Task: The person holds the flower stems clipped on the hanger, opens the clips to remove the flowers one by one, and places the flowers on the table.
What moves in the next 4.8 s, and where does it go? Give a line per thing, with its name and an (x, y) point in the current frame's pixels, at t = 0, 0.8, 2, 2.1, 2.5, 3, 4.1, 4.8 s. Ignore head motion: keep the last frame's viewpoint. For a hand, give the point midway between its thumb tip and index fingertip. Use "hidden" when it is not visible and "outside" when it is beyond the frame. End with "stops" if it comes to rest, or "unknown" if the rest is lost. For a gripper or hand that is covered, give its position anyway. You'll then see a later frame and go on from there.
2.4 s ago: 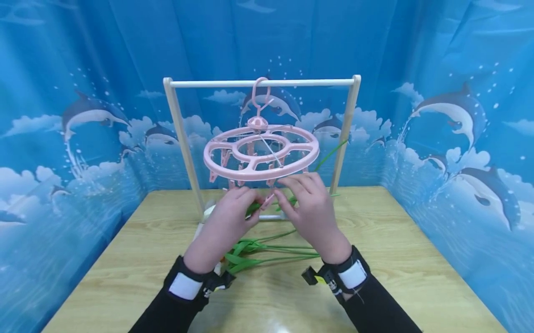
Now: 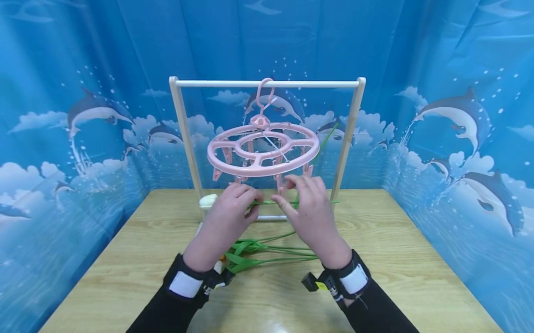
white tulip: (264, 203) (264, 201) (264, 214) (264, 215) (265, 216) (266, 220) (266, 233) (267, 240)
left hand: (259, 206) (257, 203) (257, 216) (257, 217) (258, 219) (258, 221) (257, 233) (255, 237)
right hand: (277, 189) (281, 204) (279, 217) (279, 217) (279, 219) (278, 222) (278, 231) (276, 235)

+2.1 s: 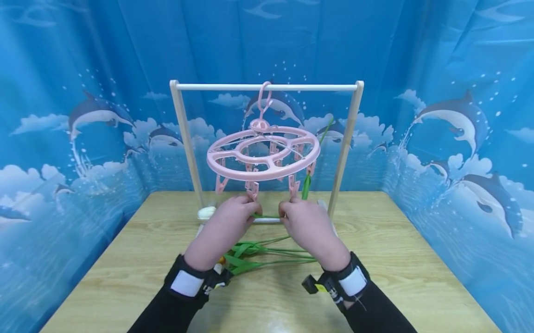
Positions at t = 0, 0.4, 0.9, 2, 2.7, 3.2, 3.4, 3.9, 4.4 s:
white tulip: (264, 216) (265, 218) (267, 222) (266, 235) (267, 242) (267, 244) stops
left hand: (257, 219) (258, 221) (258, 223) (257, 235) (255, 239) (254, 243) (254, 246) (254, 249) (253, 252)
right hand: (279, 219) (279, 221) (278, 224) (278, 233) (276, 237) (276, 246) (276, 249) stops

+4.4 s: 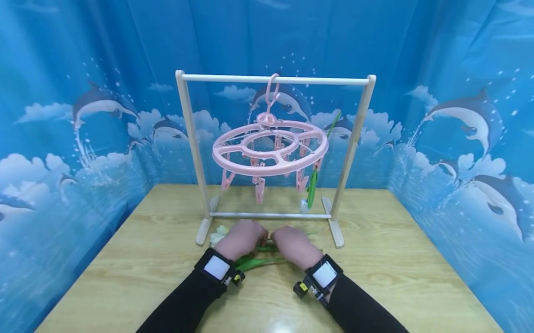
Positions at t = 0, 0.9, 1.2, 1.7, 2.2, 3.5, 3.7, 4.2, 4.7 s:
left hand: (257, 247) (255, 246) (255, 248) (255, 249) (264, 237) (245, 176) (244, 175) (243, 177) (243, 169)
right hand: (277, 246) (278, 247) (277, 248) (280, 249) (273, 239) (276, 206) stops

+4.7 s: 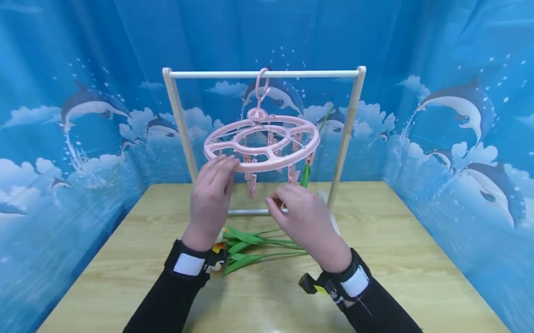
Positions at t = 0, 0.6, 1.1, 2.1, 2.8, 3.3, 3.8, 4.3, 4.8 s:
blue tulip: (309, 164) (317, 150) (315, 172) (304, 194) (321, 160) (298, 206) (292, 209) stops
left hand: (234, 167) (238, 170) (243, 174) (236, 174) (244, 176) (240, 175) (241, 175) (238, 174) (242, 173)
right hand: (267, 202) (288, 172) (290, 171) (295, 168) (290, 171) (292, 169) (283, 173) (292, 172) (286, 172)

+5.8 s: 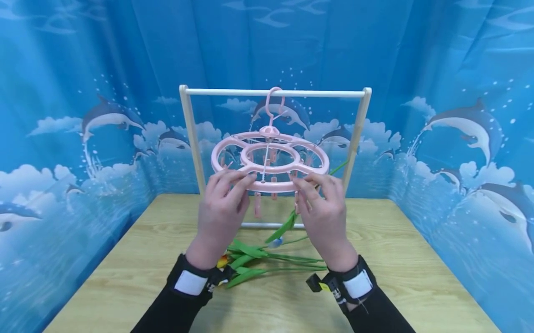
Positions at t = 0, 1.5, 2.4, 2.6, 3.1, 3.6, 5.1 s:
blue tulip: (295, 212) (281, 215) (274, 210) (275, 211) (271, 212) stops
left hand: (250, 183) (253, 187) (248, 185) (253, 186) (258, 188) (253, 187) (267, 218)

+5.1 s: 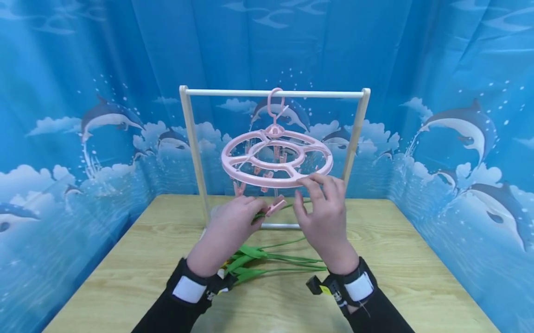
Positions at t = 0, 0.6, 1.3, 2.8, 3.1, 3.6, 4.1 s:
right hand: (297, 186) (278, 201) (277, 201) (285, 203) (283, 196) (281, 212) (284, 216)

